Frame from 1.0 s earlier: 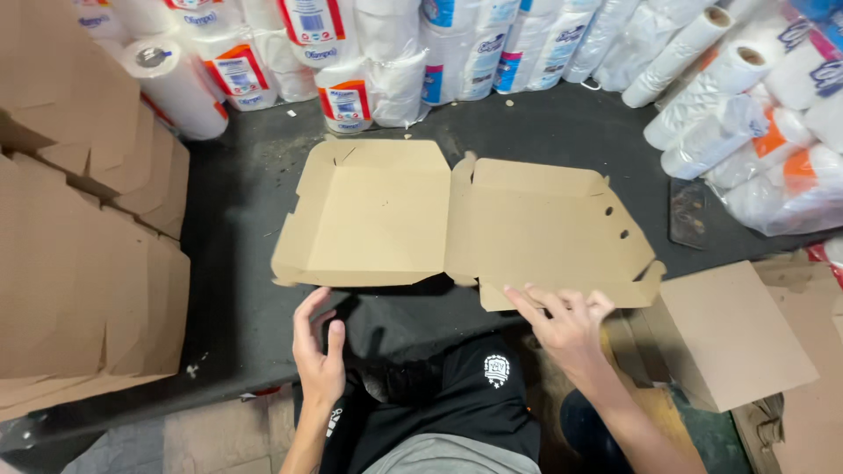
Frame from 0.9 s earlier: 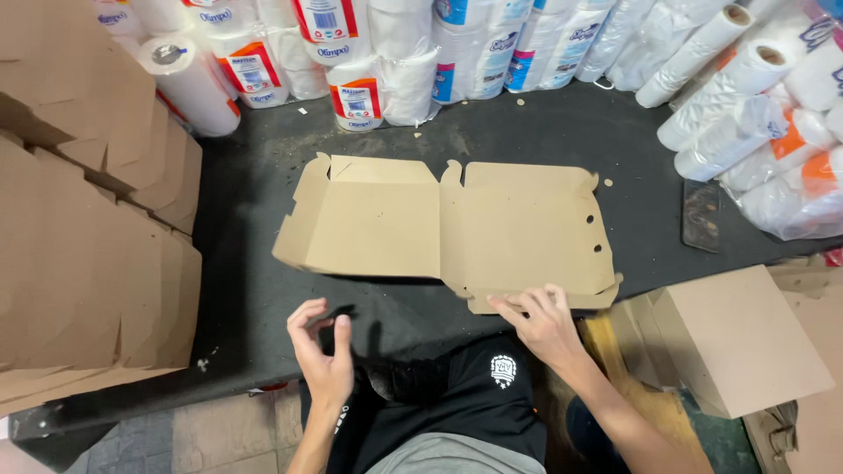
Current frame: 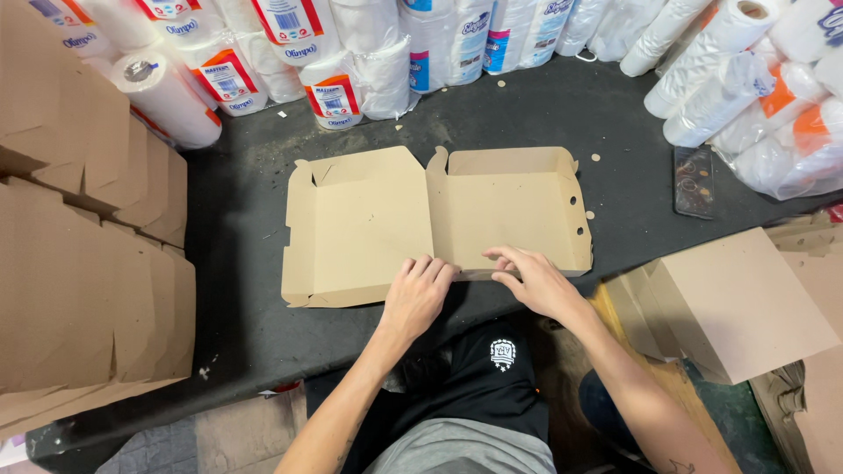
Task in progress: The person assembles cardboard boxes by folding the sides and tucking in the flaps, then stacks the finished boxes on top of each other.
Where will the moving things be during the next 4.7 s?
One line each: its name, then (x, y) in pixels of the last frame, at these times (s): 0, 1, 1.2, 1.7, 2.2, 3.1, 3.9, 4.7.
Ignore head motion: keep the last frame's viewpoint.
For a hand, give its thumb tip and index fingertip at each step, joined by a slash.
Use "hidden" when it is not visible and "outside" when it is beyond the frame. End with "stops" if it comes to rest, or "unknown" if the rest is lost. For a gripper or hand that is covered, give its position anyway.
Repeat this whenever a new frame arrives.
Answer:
brown cardboard pizza box: (439, 224) (480, 219) (480, 220) (475, 220) (464, 227) (399, 225) (369, 232) (388, 242)
left hand: (450, 276)/(447, 278) (378, 339)/(376, 320) (346, 332)/(351, 326) (373, 314)/(372, 307) (354, 288)/(366, 277) (413, 304)/(414, 295) (418, 306)/(403, 293) (355, 311)/(351, 314)
right hand: (494, 275)/(486, 254) (513, 290)/(494, 281) (435, 318)/(427, 298) (431, 296)/(424, 298) (468, 315)/(456, 328) (495, 291)/(486, 279) (499, 293)/(513, 300) (489, 279)/(484, 265)

